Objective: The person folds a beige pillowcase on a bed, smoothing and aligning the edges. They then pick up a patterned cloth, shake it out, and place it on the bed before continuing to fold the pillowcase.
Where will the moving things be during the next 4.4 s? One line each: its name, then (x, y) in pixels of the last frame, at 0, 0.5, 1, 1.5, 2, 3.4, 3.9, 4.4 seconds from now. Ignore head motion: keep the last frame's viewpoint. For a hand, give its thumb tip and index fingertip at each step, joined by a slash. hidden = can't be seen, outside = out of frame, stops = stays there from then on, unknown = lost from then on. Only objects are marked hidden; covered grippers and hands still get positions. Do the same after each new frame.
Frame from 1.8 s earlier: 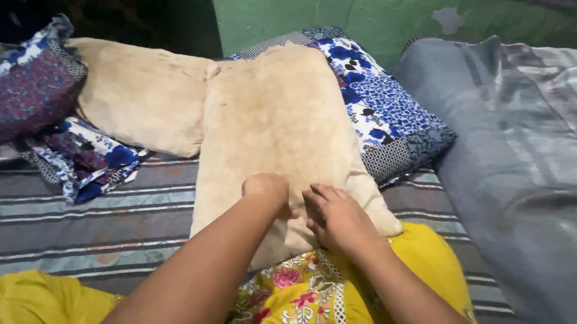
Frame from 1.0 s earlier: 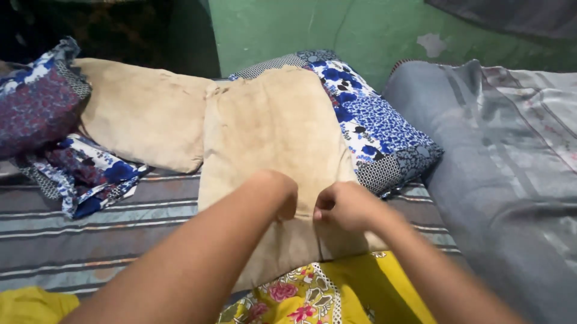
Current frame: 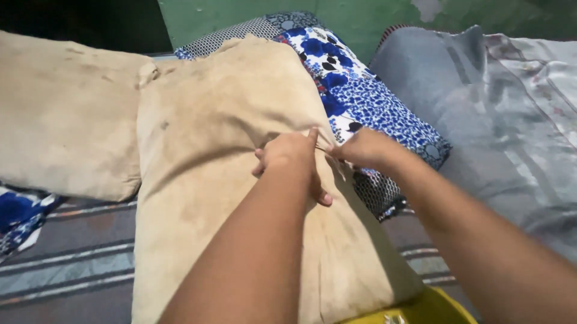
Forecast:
beige pillow: (248, 167) (242, 158) (242, 164) (233, 158) (237, 156) (235, 155) (239, 153) (245, 143)
left hand: (324, 205)/(309, 129) (328, 184)/(315, 138) (329, 184)/(278, 122) (295, 164)/(267, 113) (314, 166)/(264, 109) (311, 160)/(273, 116) (262, 72)/(250, 57) (255, 56)/(250, 60)
right hand: (327, 152)/(343, 161) (318, 123)/(325, 125) (321, 123)/(329, 127) (281, 112)/(286, 106) (290, 100)/(294, 99) (259, 91)/(274, 68) (272, 87)/(290, 65) (264, 91)/(301, 45)

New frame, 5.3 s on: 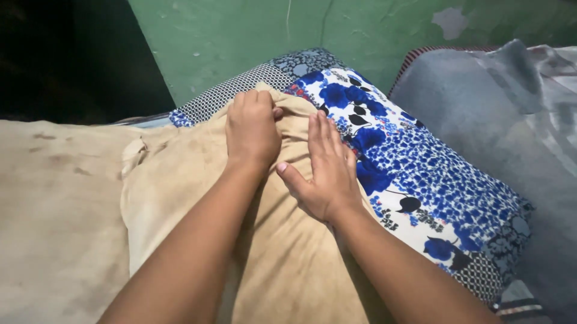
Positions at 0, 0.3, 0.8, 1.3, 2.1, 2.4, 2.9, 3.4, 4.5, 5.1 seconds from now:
beige pillow: (261, 238) (261, 240) (264, 242) (263, 229) (265, 223) (264, 223) (262, 218) (263, 214) (280, 306) (279, 273)
left hand: (273, 110)/(270, 111) (274, 106)/(268, 108) (241, 137)/(202, 126) (236, 138)/(202, 123) (241, 144)/(200, 120) (239, 145)/(201, 123) (236, 145)/(185, 124) (238, 151)/(188, 126) outside (202, 258)/(146, 281)
right hand: (280, 166)/(317, 113) (278, 165)/(313, 110) (278, 164)/(308, 117) (260, 113)/(282, 99) (253, 97)/(263, 96) (246, 106)/(245, 97) (218, 129)/(219, 122) (204, 120)/(206, 118) outside/(307, 272) (333, 276)/(377, 232)

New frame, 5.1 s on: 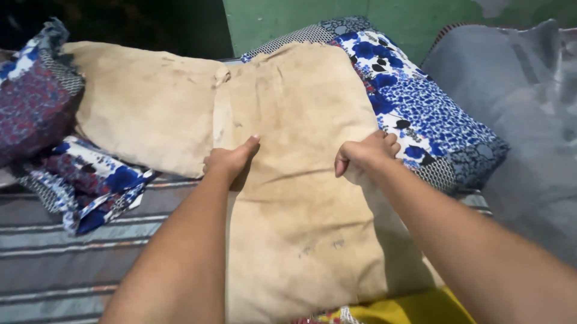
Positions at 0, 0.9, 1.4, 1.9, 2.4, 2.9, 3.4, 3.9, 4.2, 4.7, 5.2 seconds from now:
beige pillow: (305, 162) (246, 114) (239, 151) (234, 145) (245, 135) (245, 129) (257, 131) (258, 132) (252, 141) (243, 148) (249, 139)
left hand: (258, 142)/(219, 158) outside (263, 126)/(238, 98) (244, 138)/(225, 91) (245, 95)/(210, 74) (242, 95)/(209, 74) (244, 98)/(210, 77) (237, 100)/(203, 78) (232, 109)/(203, 84) (341, 142)/(323, 107) (341, 142)/(324, 108)
right hand: (340, 165)/(377, 146) (280, 176)/(288, 210) (314, 98)/(336, 103) (248, 35)/outside (296, 88)/(310, 66) (253, 81)/(257, 68) (287, 77)/(314, 56) (309, 84)/(321, 65) (365, 123)/(379, 107) (371, 133)/(387, 120) (367, 137)/(387, 124)

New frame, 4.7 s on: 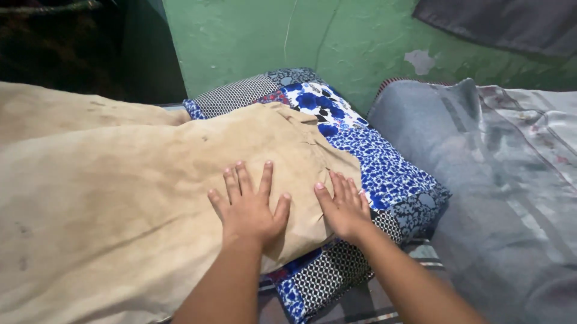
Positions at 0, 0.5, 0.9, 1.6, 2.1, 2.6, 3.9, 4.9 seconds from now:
beige pillow: (176, 207) (183, 197) (182, 199) (169, 207) (163, 215) (171, 216) (179, 246) (174, 235)
left hand: (285, 198)/(267, 161) (285, 198)/(267, 162) (283, 199)/(266, 163) (258, 234)/(243, 190) (69, 278)/(47, 237) (44, 253)/(54, 262) outside outside
right hand: (318, 187)/(336, 171) (314, 191)/(335, 176) (277, 156)/(293, 116) (287, 216)/(304, 178) (145, 280)/(134, 235) (128, 259)/(130, 253) (71, 272)/(73, 270) (11, 286)/(40, 238)

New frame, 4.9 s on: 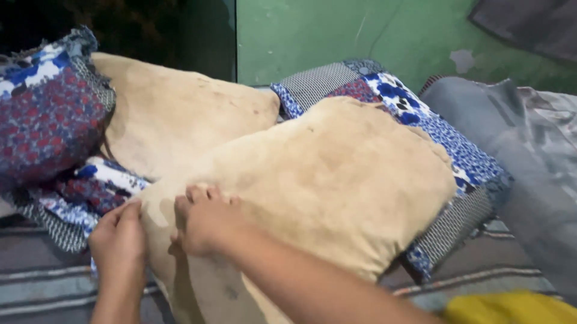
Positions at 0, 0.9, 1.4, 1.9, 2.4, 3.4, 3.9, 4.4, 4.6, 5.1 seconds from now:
beige pillow: (293, 202) (285, 199) (289, 204) (327, 227) (320, 239) (333, 241) (309, 232) (323, 228) (324, 229) (310, 221)
left hand: (134, 201)/(139, 202) (170, 224)/(157, 216) (276, 232)/(237, 198) (277, 266)/(260, 213) (306, 227)/(279, 201) (396, 185)/(372, 192) (430, 202)/(390, 168) (425, 177)/(374, 144) (424, 174)/(371, 141) (437, 186)/(379, 146)
right hand: (176, 239)/(182, 200) (273, 222)/(271, 195) (304, 215)/(304, 212) (331, 272)/(337, 272) (411, 205)/(413, 174) (456, 178)/(445, 152) (409, 173)/(407, 152) (398, 150)/(399, 139) (398, 150)/(400, 140) (418, 157)/(421, 139)

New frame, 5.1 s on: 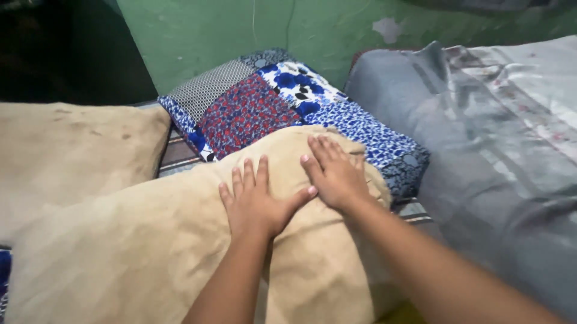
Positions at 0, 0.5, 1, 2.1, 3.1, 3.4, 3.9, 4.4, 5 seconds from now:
beige pillow: (212, 248) (213, 246) (213, 243) (238, 260) (250, 244) (275, 109) (219, 253) (219, 253) (193, 216)
left hand: (317, 192)/(259, 156) (315, 254)/(281, 217) (285, 205)/(276, 205) (230, 208)/(197, 189) (192, 176)/(153, 191) outside outside (175, 188)/(141, 171) (129, 155)/(77, 205)
right hand: (303, 160)/(311, 137) (348, 193)/(348, 171) (380, 193)/(405, 196) (256, 172)/(276, 151) (256, 158)/(291, 146) outside unknown

